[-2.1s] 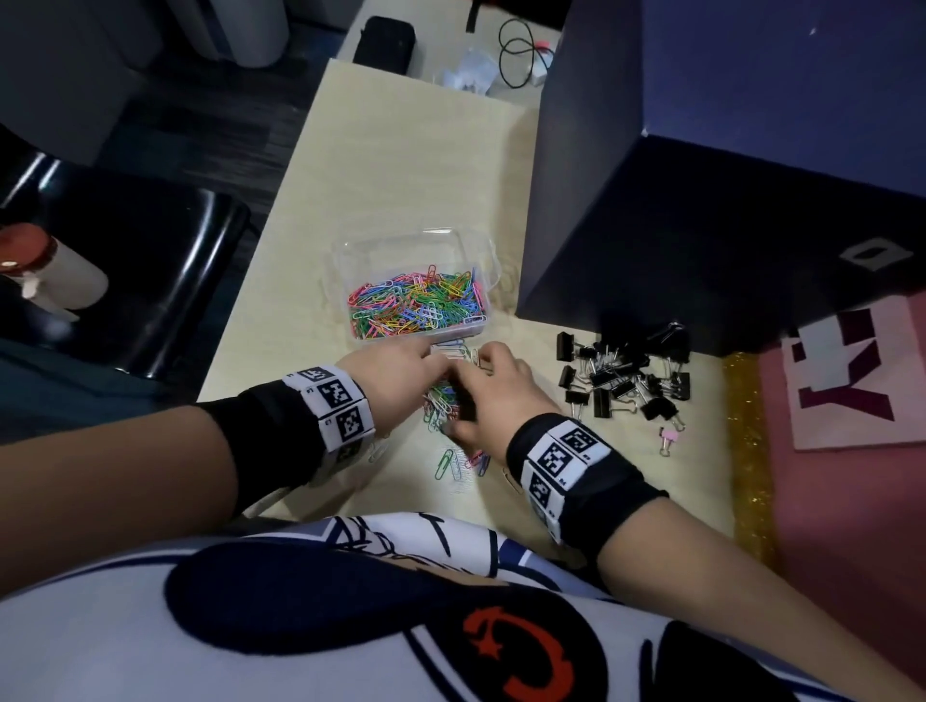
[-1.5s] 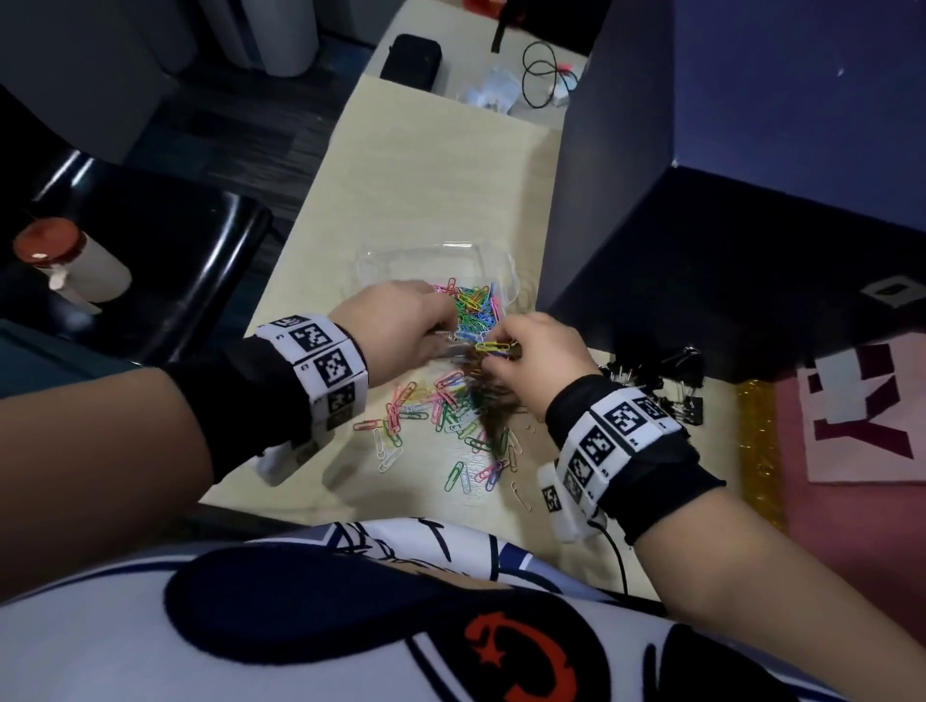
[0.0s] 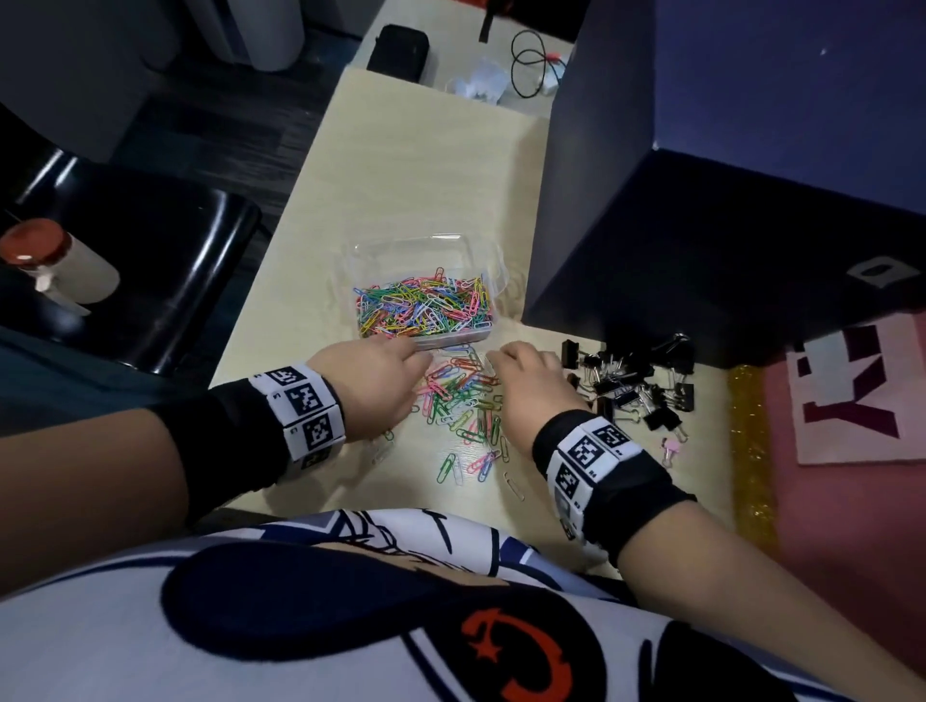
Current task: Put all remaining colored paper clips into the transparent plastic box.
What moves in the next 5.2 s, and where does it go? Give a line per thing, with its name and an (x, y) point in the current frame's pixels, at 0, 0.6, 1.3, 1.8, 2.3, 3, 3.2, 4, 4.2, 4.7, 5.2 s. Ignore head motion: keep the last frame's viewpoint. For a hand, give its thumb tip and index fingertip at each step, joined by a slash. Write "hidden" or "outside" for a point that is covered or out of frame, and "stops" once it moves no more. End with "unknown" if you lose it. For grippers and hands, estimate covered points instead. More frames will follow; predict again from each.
bunch of colored paper clips: (463, 398) (463, 398) (444, 403) (435, 403) (464, 374) (450, 289) hidden hidden hidden hidden hidden
bunch of colored paper clips: hidden hidden hidden hidden hidden (450, 400) (450, 400) (436, 408) (431, 410) (482, 387) (455, 297)
left hand: (423, 383)/(430, 355) (358, 463)/(388, 378) (386, 411)/(392, 403) (411, 425)/(409, 371) (422, 365)/(418, 360) (414, 346)/(433, 299) (404, 341)/(411, 306) (394, 419)/(380, 388) (382, 414)/(378, 389) (389, 394)/(396, 391) (421, 298)/(421, 279)
right hand: (531, 399)/(488, 353) (490, 463)/(508, 404) (477, 421)/(480, 387) (450, 421)/(445, 372) (469, 379)/(467, 364) (472, 299)/(458, 274) (489, 335)/(458, 309) (426, 450)/(432, 359) (442, 420)/(436, 385) (483, 386)/(477, 383) (470, 300)/(472, 269)

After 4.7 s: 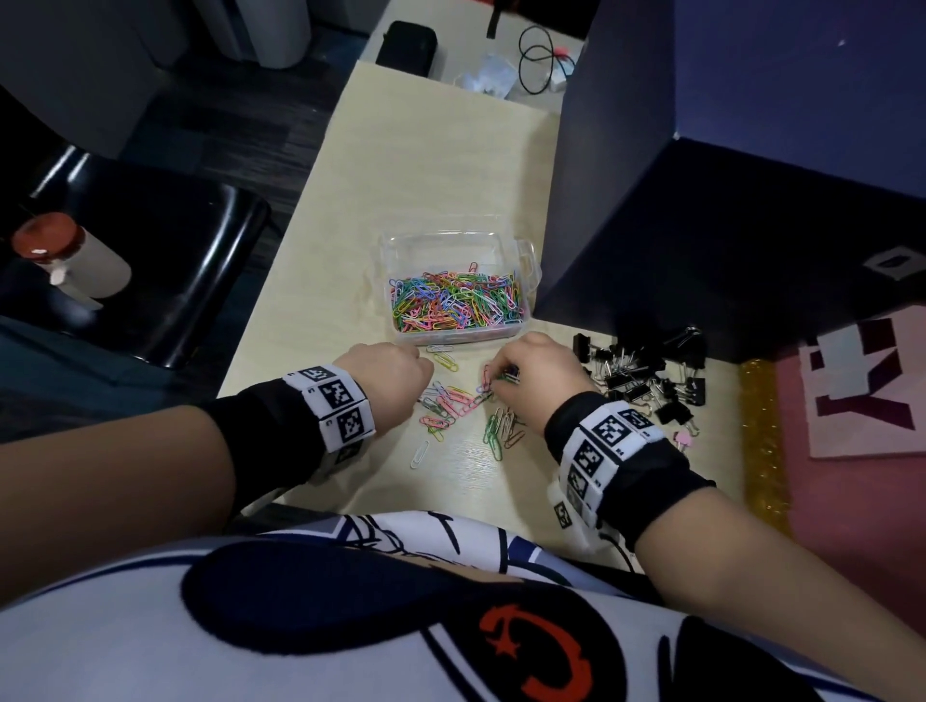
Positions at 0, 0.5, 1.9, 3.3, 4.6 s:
bunch of colored paper clips: (495, 379) (469, 290) hidden hidden hidden
left hand: (402, 386)/(409, 384) (436, 291)/(435, 272) (456, 305)/(455, 284) (452, 280)/(454, 279) (438, 301)/(437, 298)
right hand: (496, 379)/(489, 376) (484, 293)/(486, 262) (488, 303)/(488, 275) (505, 294)/(506, 270) (483, 312)/(469, 301)

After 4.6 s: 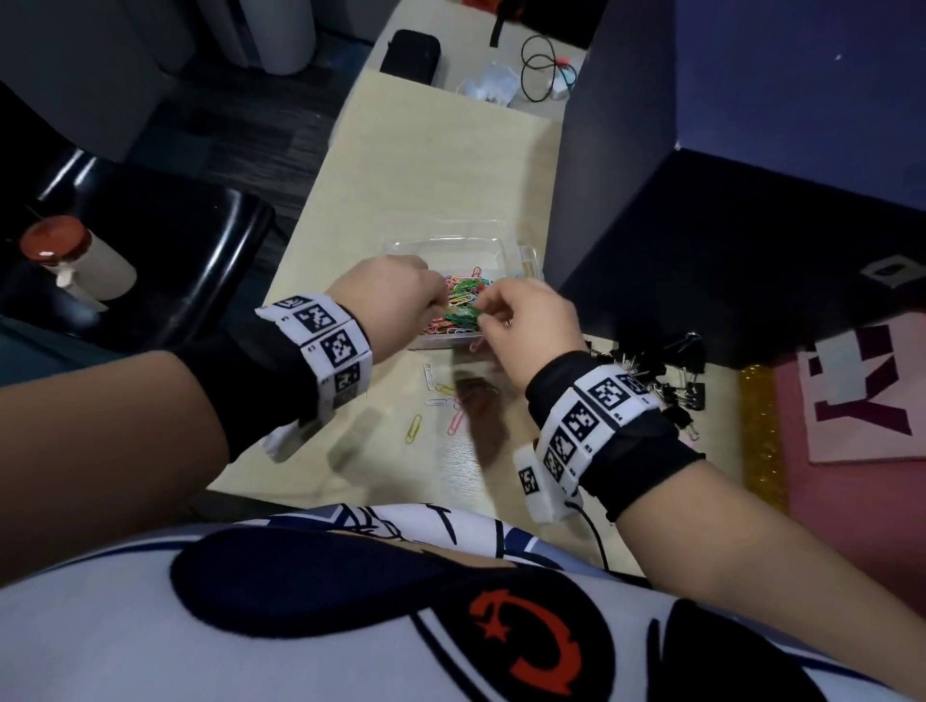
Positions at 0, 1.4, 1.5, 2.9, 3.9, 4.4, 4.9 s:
left hand: (442, 305)/(441, 302) (456, 290)/(458, 285) (457, 286)/(460, 278) (448, 300)/(453, 281) (429, 389)/(431, 380) (404, 393)/(406, 394) (408, 393)/(414, 394)
right hand: (486, 317)/(473, 305) (495, 302)/(492, 284) (504, 314)/(511, 291) (493, 322)/(494, 290) (484, 428)/(478, 422) (495, 349)/(494, 342) (482, 406)/(478, 394)

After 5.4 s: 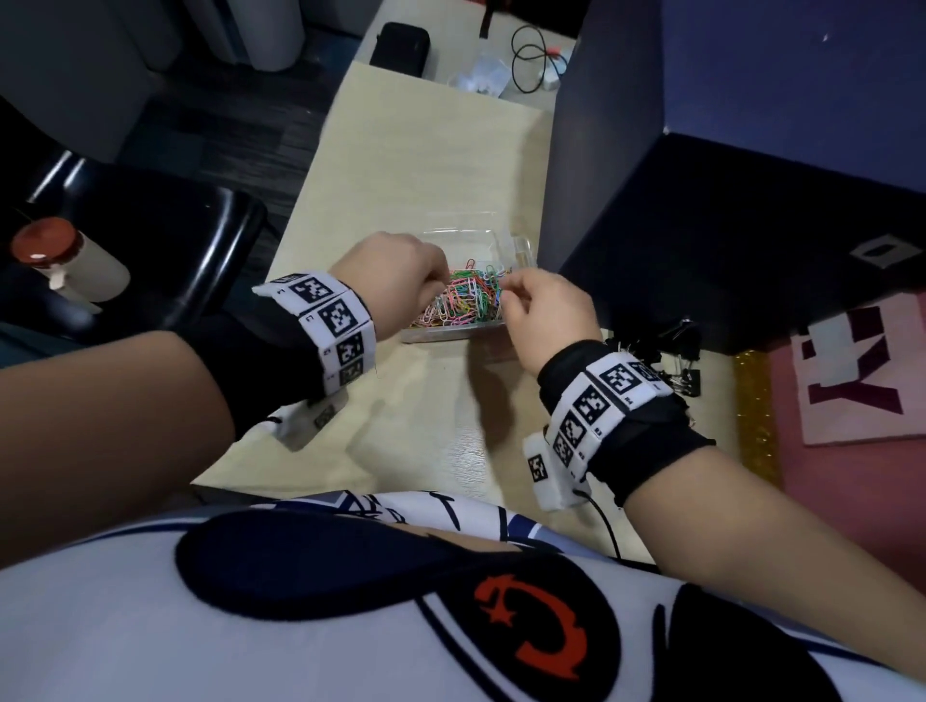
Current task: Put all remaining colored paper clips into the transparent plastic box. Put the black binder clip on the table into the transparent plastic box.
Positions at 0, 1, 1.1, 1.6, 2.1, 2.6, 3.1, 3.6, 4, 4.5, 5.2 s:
transparent plastic box: (457, 285) (465, 322) (466, 322) (444, 323) (437, 336) (459, 307) (445, 282) stops
bunch of black binder clips: (659, 350) (659, 350) (659, 350) (676, 368) (601, 367) (560, 388) (532, 395) (545, 400) (524, 390) (517, 375) hidden
left hand: (442, 282)/(444, 280) (448, 341)/(454, 307) (447, 344)/(456, 305) (340, 308)/(370, 302) (387, 398)/(359, 376) (433, 378)/(422, 363) (473, 344)/(449, 351) (506, 432)/(524, 387) (487, 412)/(494, 385) (483, 378)/(494, 351) (380, 293)/(377, 286)
right hand: (505, 290)/(497, 285) (464, 377)/(483, 312) (462, 376)/(487, 308) (544, 353)/(569, 334) (529, 392)/(554, 350) (620, 357)/(665, 340) (563, 386)/(579, 356) (571, 383)/(599, 375) (529, 398)/(541, 365) (512, 401)/(522, 356) (458, 344)/(447, 329)

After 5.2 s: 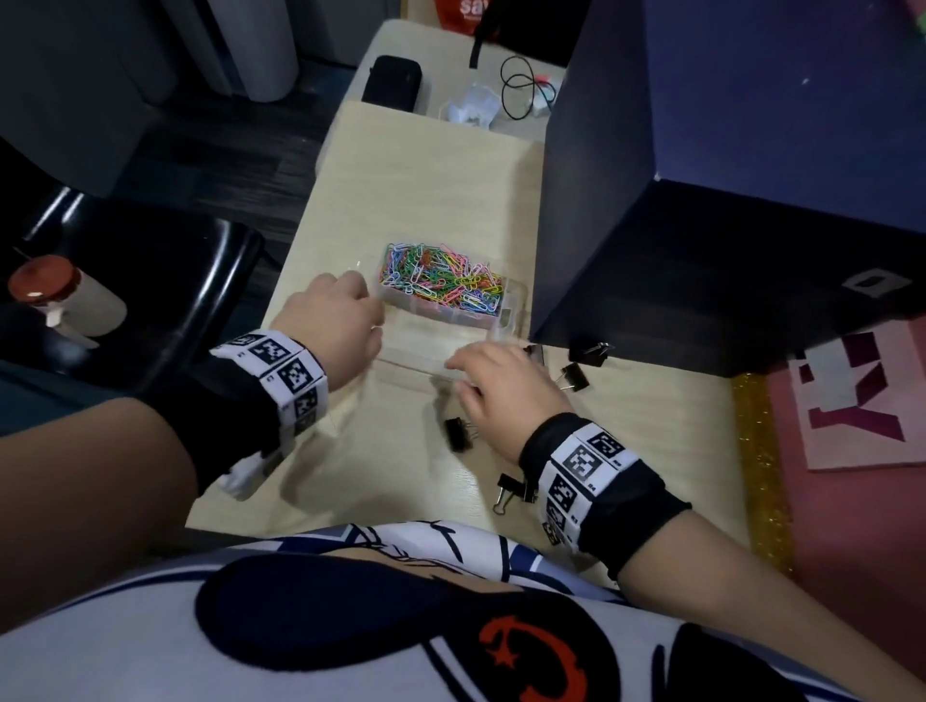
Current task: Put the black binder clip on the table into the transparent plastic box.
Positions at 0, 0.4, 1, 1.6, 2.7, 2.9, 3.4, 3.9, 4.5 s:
transparent plastic box: (438, 311) (435, 326) (433, 324) (434, 324) (441, 330) stops
black binder clip: hidden hidden hidden hidden (485, 424) (481, 431) (485, 402) (422, 350) (413, 348)
bunch of black binder clips: hidden hidden (531, 406) (531, 406) (542, 426) (533, 414) (548, 404) (483, 354) (465, 374)
left hand: (379, 329)/(376, 320) (376, 371)/(380, 329) (377, 362)/(384, 305) (379, 364)/(381, 312) (450, 432)/(458, 423) (452, 432)/(467, 421) (490, 412)/(478, 381) (421, 355)/(414, 332) (461, 468)/(466, 427)
right hand: (459, 379)/(447, 362) (407, 384)/(436, 363) (344, 403)/(391, 351) (359, 395)/(405, 334) (524, 472)/(569, 399) (516, 442)/(535, 389) (566, 408)/(555, 386) (485, 360)/(483, 316) (533, 410)/(543, 373)

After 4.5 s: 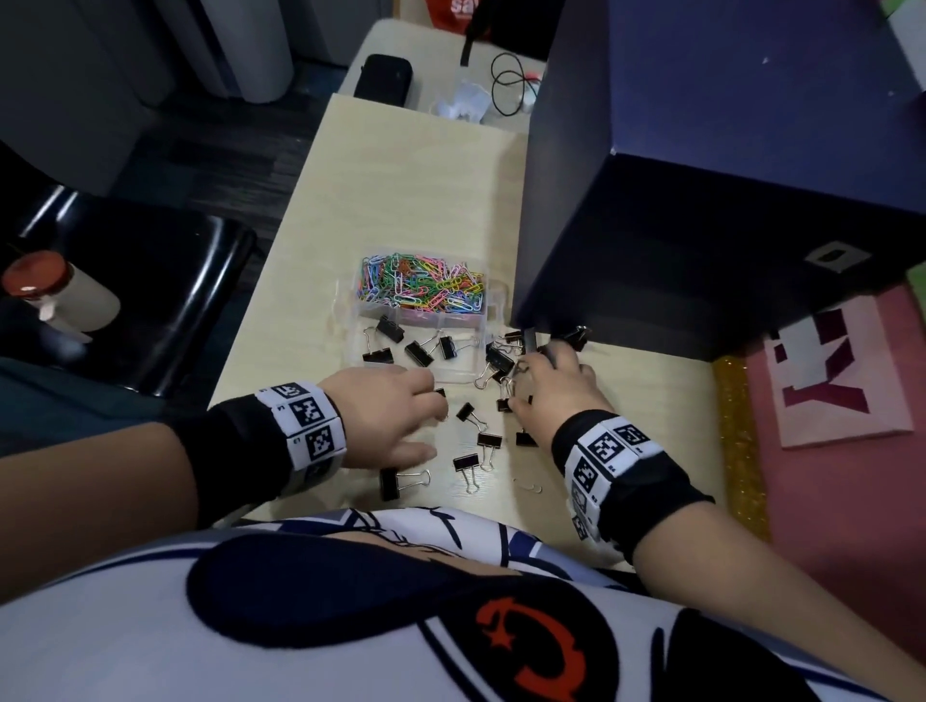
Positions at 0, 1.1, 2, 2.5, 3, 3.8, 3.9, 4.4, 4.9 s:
black binder clip: (574, 339) (574, 339) (574, 339) (574, 339) hidden hidden hidden (552, 377) (468, 325)
black binder clip: (391, 483) (419, 365) hidden hidden hidden hidden hidden hidden hidden
black binder clip: (527, 347) (500, 354) (437, 338) hidden hidden hidden hidden hidden hidden
black binder clip: (438, 395) (438, 395) (440, 414) (401, 343) hidden hidden hidden hidden hidden
black binder clip: hidden (517, 415) (516, 408) (493, 348) hidden hidden hidden hidden hidden
black binder clip: hidden hidden hidden hidden (539, 373) (526, 381) (514, 362) hidden hidden
left hand: (439, 448)/(446, 409) (428, 387)/(424, 366) (407, 411)/(427, 402) (404, 356)/(398, 334) (421, 375)/(400, 370) (440, 413)/(455, 402) (437, 413)/(461, 399) (455, 358)/(445, 330) (460, 488)/(495, 464)
right hand: (513, 393)/(524, 358) (509, 356)/(499, 350) (509, 408)/(517, 382) (479, 340)/(487, 330) (537, 369)/(562, 341) (515, 385)/(515, 368) (496, 366)/(501, 345) (563, 393)/(563, 367) (469, 335)/(485, 303)

